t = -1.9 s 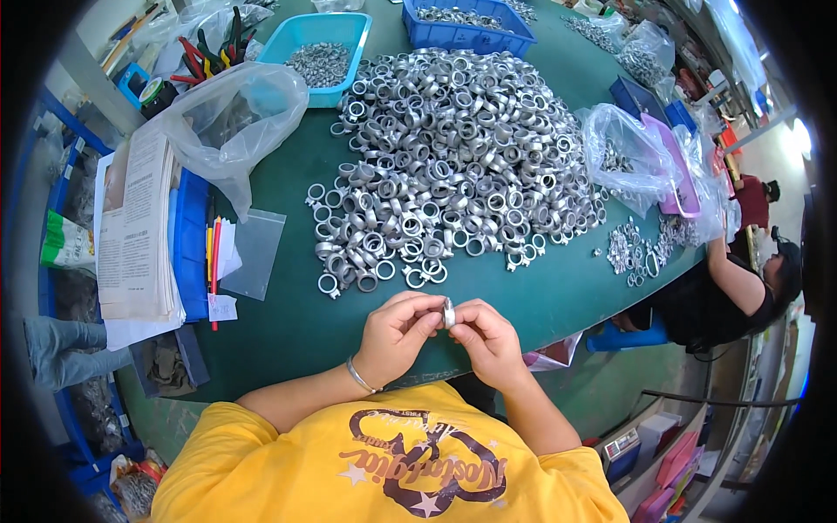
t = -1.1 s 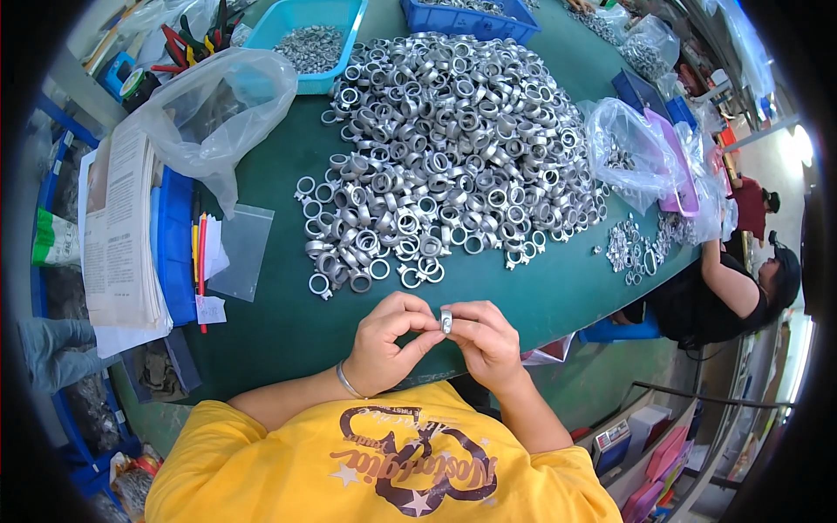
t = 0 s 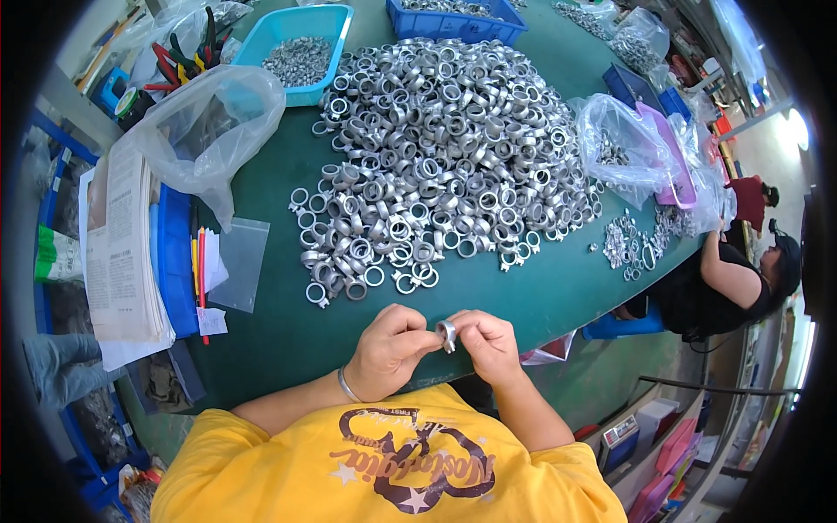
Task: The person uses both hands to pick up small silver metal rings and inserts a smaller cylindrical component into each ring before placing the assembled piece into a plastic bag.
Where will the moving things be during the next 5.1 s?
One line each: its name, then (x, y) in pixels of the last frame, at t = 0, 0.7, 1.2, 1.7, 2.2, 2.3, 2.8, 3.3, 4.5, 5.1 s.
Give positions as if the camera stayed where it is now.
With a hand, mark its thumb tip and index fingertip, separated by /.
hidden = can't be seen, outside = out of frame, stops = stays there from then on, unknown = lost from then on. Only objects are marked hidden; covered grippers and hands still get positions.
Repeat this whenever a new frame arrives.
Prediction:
silver metal ring: (447, 335) (447, 326) (395, 311) (397, 316) (402, 327) (403, 328) (406, 338) (395, 328) (388, 320) (395, 335)
silver metal ring: (421, 271) (421, 271) (428, 276) (427, 311) (435, 316) (436, 320) (444, 331) (443, 325) hidden hidden
silver metal ring: (428, 277) (428, 277) (428, 277) (428, 277) (428, 277) (428, 277) (428, 277) (428, 277) (425, 305) (434, 319)
left hand: (435, 346)/(438, 339) (430, 334)/(433, 321) (404, 314)/(413, 301) (423, 315)/(422, 315) (430, 330)/(429, 326) (431, 333)/(430, 327) (436, 341)/(434, 331) (427, 325)/(429, 326) (414, 315)/(417, 313) (430, 334)/(429, 328)
right hand: (461, 331)/(446, 332) (450, 341)/(463, 321) (440, 286)/(439, 277) (436, 329)/(433, 317) (445, 321)/(444, 317) (452, 317)/(449, 313) (457, 327)/(445, 309) (451, 339)/(467, 302) (435, 319)/(437, 310) (451, 315)/(446, 303)

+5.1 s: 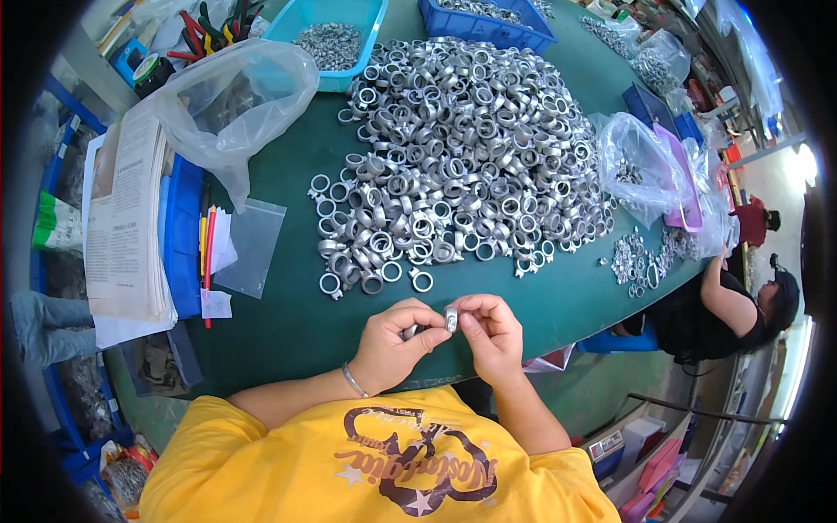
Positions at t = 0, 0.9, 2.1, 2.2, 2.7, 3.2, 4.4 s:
silver metal ring: hidden hidden (447, 308) (449, 311) (452, 317) (594, 205) hidden
silver metal ring: hidden hidden (446, 275) (446, 275) (446, 275) (446, 275) (444, 311)
left hand: (443, 333)/(443, 328) (433, 314)/(445, 318) (439, 322)/(440, 316) (441, 327)/(441, 320) (442, 333)/(441, 327) (433, 319)/(427, 311) (440, 330)/(435, 322)
right hand: (466, 317)/(461, 304) (459, 333)/(466, 312) (449, 320)/(450, 312) (451, 320)/(451, 312) (466, 310)/(457, 295) (599, 198)/(605, 188) (466, 301)/(463, 286)

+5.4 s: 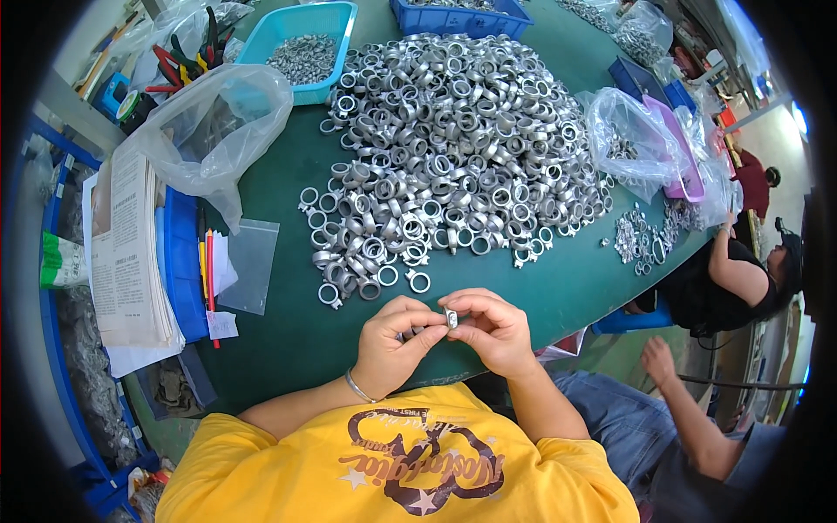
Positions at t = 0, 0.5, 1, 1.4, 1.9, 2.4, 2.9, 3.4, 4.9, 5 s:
silver metal ring: (451, 318) (455, 314) (422, 330) hidden hidden hidden hidden hidden hidden hidden
silver metal ring: (418, 282) (418, 282) (418, 282) (428, 288) (441, 308) (448, 319) (459, 315) (431, 328) hidden hidden
bunch of silver metal rings: (411, 333) (407, 328) (418, 331) (399, 316) (402, 323) (412, 334) (406, 331) (424, 333) (411, 331) (412, 332)
left hand: (440, 330)/(442, 320) (437, 324)/(438, 315) (410, 301)/(425, 304) (419, 303)/(417, 304) (430, 315)/(434, 313) (445, 336)/(443, 329) (437, 327)/(436, 322) (422, 308)/(441, 312) (442, 331)/(439, 322) (442, 331)/(439, 322)
right hand: (454, 329)/(450, 307) (459, 326)/(469, 305) (449, 315)/(450, 308) (440, 286)/(443, 279) (447, 320)/(475, 307) (465, 312)/(472, 307) (466, 328)/(476, 296) (450, 309)/(453, 300) (463, 297)/(446, 292) (458, 310)/(446, 297)

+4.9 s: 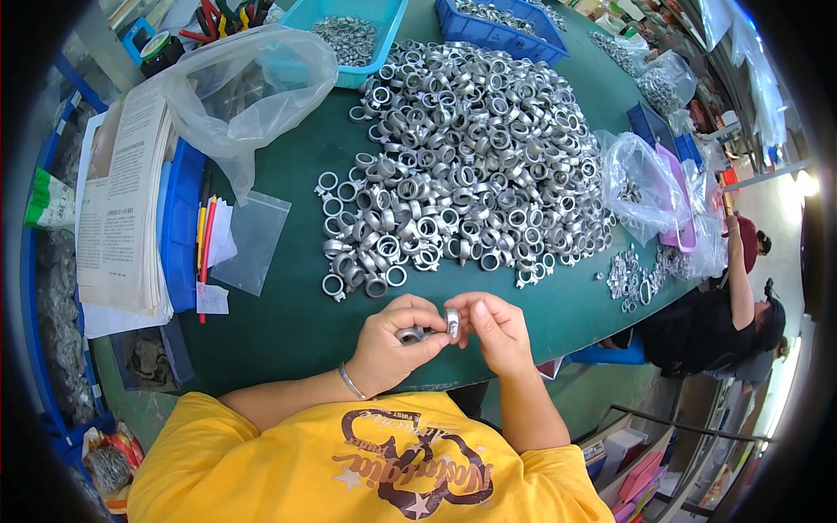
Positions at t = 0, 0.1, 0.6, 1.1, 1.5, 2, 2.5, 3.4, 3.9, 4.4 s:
silver metal ring: (452, 323) (453, 324) (453, 316) (433, 343) hidden hidden hidden hidden hidden hidden
silver metal ring: hidden hidden (427, 259) (427, 259) (432, 271) (442, 310) (449, 318) (468, 319) (428, 319) hidden
silver metal ring: hidden hidden hidden hidden hidden (423, 260) (423, 260) (423, 260) (423, 260) (454, 295)
bunch of silver metal rings: (412, 335) (413, 336) (423, 342) (428, 345) (419, 337) (414, 334) (419, 335) (422, 340) (420, 329) (422, 332)
left hand: (443, 339)/(442, 329) (443, 339)/(442, 330) (427, 308)/(442, 321) (431, 309)/(445, 320) (437, 322)/(440, 321) (433, 318)/(438, 316) (444, 334)/(444, 330) (437, 321)/(445, 328) (409, 297)/(439, 310) (420, 303)/(433, 306)
right hand: (469, 309)/(453, 301) (463, 321)/(453, 306) (464, 329)/(464, 306) (454, 306)/(451, 297) (441, 285)/(444, 275) (452, 325)/(448, 318) (463, 316)/(461, 308) (475, 334)/(477, 305) (447, 279)/(448, 271) (453, 311)/(456, 300)

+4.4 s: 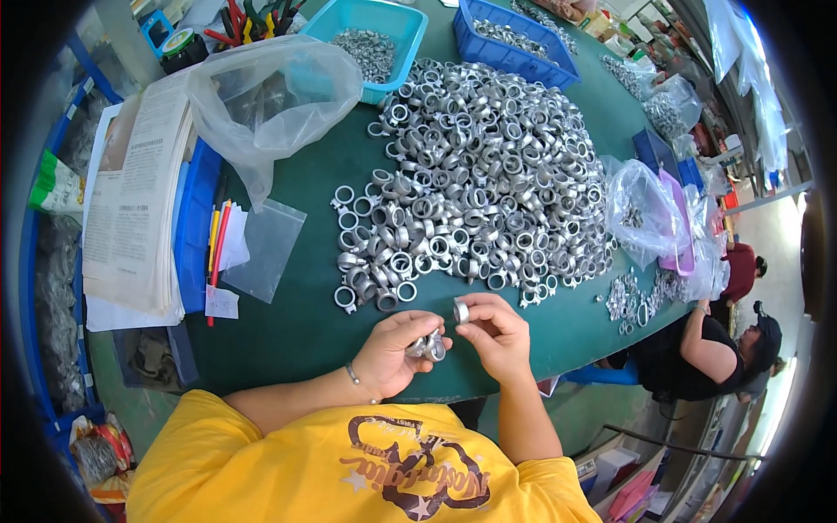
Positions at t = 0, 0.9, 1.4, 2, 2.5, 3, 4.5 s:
silver metal ring: (460, 311) (455, 334) (463, 344) (471, 335) hidden hidden hidden
bunch of silver metal rings: (428, 345) (428, 358) (425, 355) (422, 344) (442, 342) (546, 378) hidden
left hand: (428, 318)/(440, 321) (444, 347)/(449, 344) (451, 360)/(452, 353) (428, 325)/(423, 309) (443, 353)/(448, 353) (435, 347)/(436, 344) (442, 342)/(448, 332)
right hand: (459, 326)/(461, 316) (467, 335)/(466, 331) (484, 321)/(461, 325) (480, 340)/(481, 317) (450, 316)/(433, 300) (557, 365)/(560, 360) (502, 282)/(508, 280)

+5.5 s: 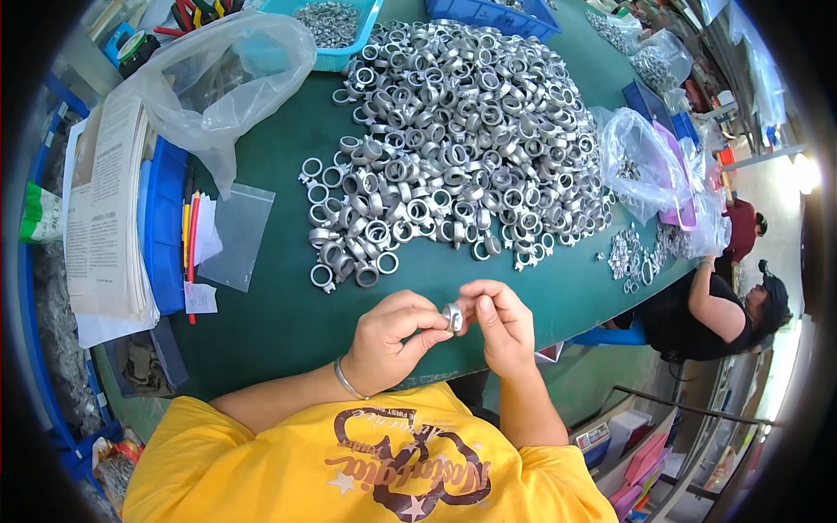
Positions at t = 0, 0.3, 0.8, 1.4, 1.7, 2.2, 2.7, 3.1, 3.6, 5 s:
silver metal ring: (452, 318) (465, 321) (445, 309) (447, 312) (451, 304) (454, 307) (428, 298) (398, 311) (398, 318) hidden
silver metal ring: (481, 251) (481, 251) (481, 251) (481, 251) (481, 251) (481, 251) (484, 250) (445, 302) (445, 308) hidden
left hand: (446, 333)/(444, 324) (442, 330)/(444, 323) (439, 317)/(450, 299) (437, 325)/(433, 280) (433, 315)/(440, 302) (431, 311)/(440, 300) (412, 284)/(434, 286) (434, 311)/(435, 305) (437, 324)/(435, 317) (418, 297)/(426, 299)
right hand: (480, 299)/(465, 290) (474, 333)/(474, 304) (466, 309)/(470, 299) (464, 314)/(467, 299) (468, 312)/(473, 297) (470, 307)/(463, 296) (488, 266)/(494, 261) (448, 318)/(451, 311) (458, 309)/(455, 294) (471, 269)/(480, 267)

